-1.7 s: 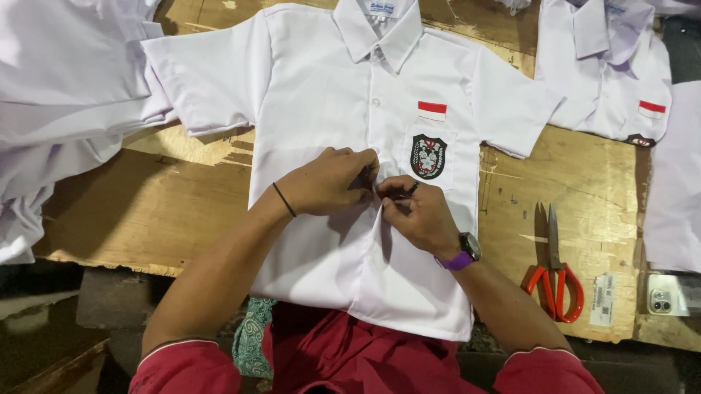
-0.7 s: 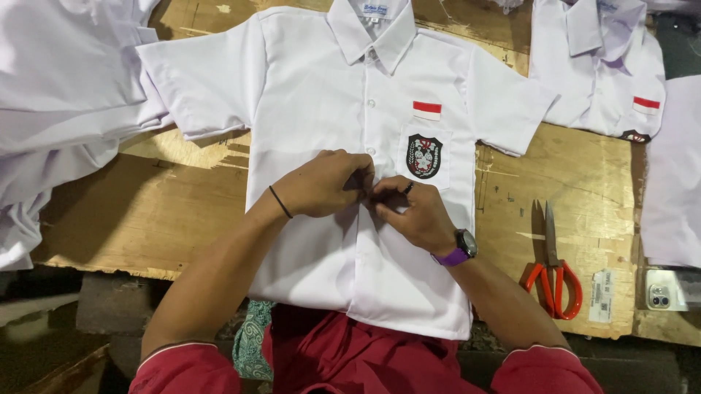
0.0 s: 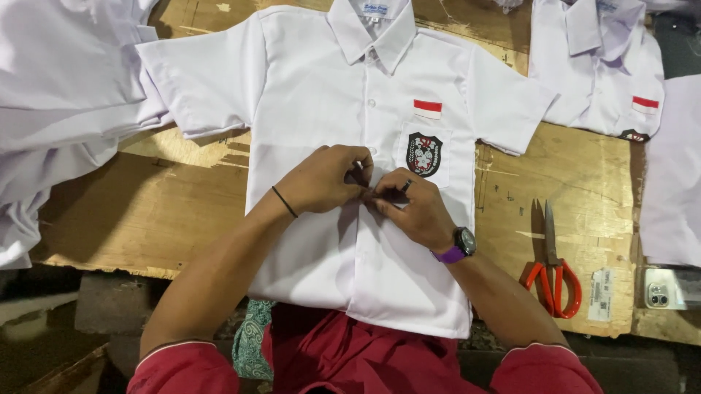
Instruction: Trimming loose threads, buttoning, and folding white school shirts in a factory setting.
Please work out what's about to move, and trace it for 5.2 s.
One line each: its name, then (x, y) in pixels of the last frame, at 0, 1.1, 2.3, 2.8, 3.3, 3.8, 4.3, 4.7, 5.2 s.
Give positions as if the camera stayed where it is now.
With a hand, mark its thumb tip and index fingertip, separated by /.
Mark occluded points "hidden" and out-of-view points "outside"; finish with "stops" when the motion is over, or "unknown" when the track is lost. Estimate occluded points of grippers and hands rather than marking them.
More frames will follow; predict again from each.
left hand: (359, 190)/(367, 182) (357, 188)/(360, 173) (359, 190)/(369, 173) (359, 192)/(386, 164) (365, 207)/(377, 170) (386, 290)/(381, 236) (385, 329)/(389, 317) (375, 329)/(386, 325) (371, 343)/(385, 346)
right hand: (374, 200)/(377, 192) (375, 202)/(376, 189) (376, 201)/(376, 188) (376, 199)/(373, 187) (374, 198)/(380, 190) (372, 200)/(372, 198) (389, 55)/(388, 23) (345, 29)/(377, 43) (352, 23)/(377, 39)

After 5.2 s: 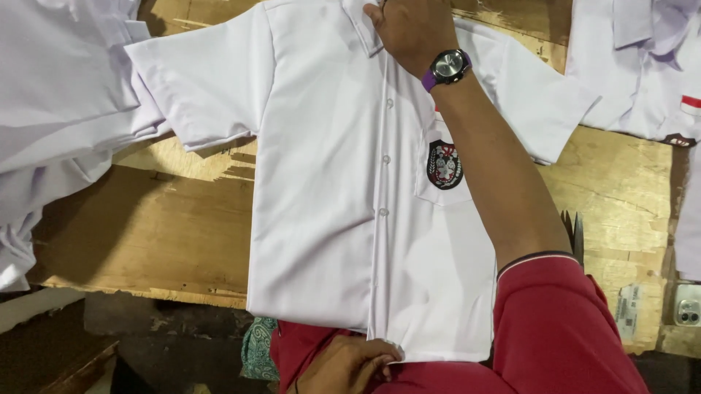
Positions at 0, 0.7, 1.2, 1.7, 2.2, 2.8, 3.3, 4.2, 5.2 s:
white short-sleeved school shirt with flag and badge: (382, 171) (381, 169) (386, 167) (383, 167) (382, 172) (382, 170) (384, 172) (391, 139) (399, 150)
left hand: (386, 360)/(401, 364) (383, 337)/(369, 306) (382, 335)/(366, 301) (382, 342)/(359, 303) (310, 335)/(314, 364) (318, 351)/(330, 350) (384, 345)/(382, 311) (400, 323)/(411, 359) (381, 290)/(386, 259)
right hand: (368, 7)/(396, 25) (366, 107)/(355, 69) (363, 124)/(354, 87) (353, 148)/(335, 120) (366, 187)/(352, 148) (361, 193)/(348, 151) (379, 108)/(383, 61) (376, 57)/(380, 10) (394, 327)/(397, 277)

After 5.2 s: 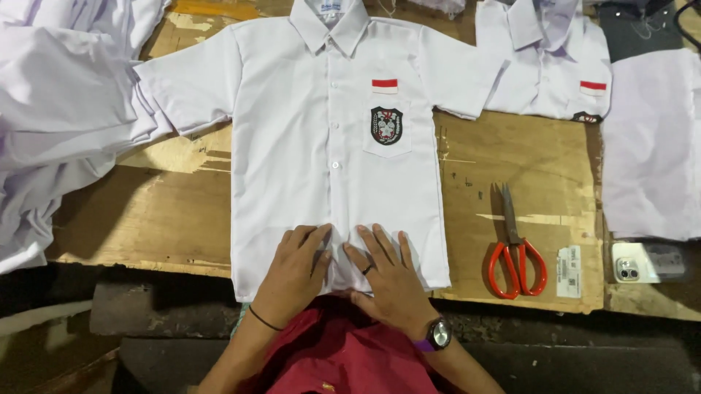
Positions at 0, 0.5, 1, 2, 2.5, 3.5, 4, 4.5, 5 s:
left hand: (328, 252)/(331, 226) (336, 249)/(338, 221) (334, 236)/(337, 216) (339, 218)/(344, 215) (334, 211)/(346, 209) (336, 211)/(348, 213) (336, 212)/(345, 214) (347, 214)/(338, 219) (341, 212)/(337, 216)
right hand: (348, 293)/(345, 245) (400, 248)/(397, 233) (397, 257)/(389, 255) (353, 222)/(357, 222) (342, 236)/(356, 231) (354, 221)/(354, 220) (349, 223)/(353, 218) (350, 219)/(348, 214) (348, 223)/(348, 218)

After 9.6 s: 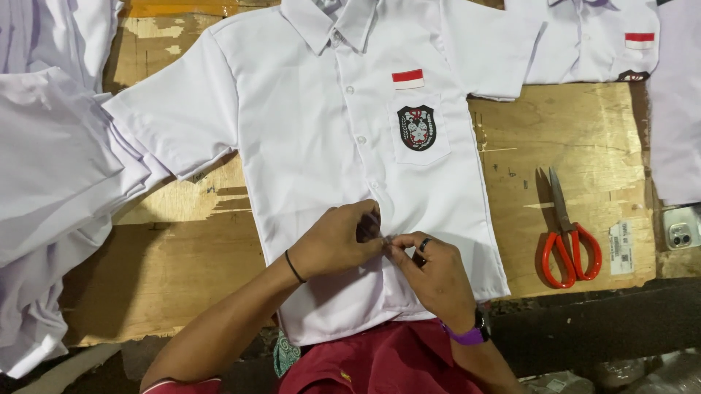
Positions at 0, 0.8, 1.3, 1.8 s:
left hand: (384, 242)/(377, 231) (378, 240)/(381, 220) (376, 261)/(376, 208) (369, 207)/(373, 187)
right hand: (395, 248)/(392, 246) (394, 247)/(393, 247) (389, 251)/(395, 245) (397, 296)/(414, 253)

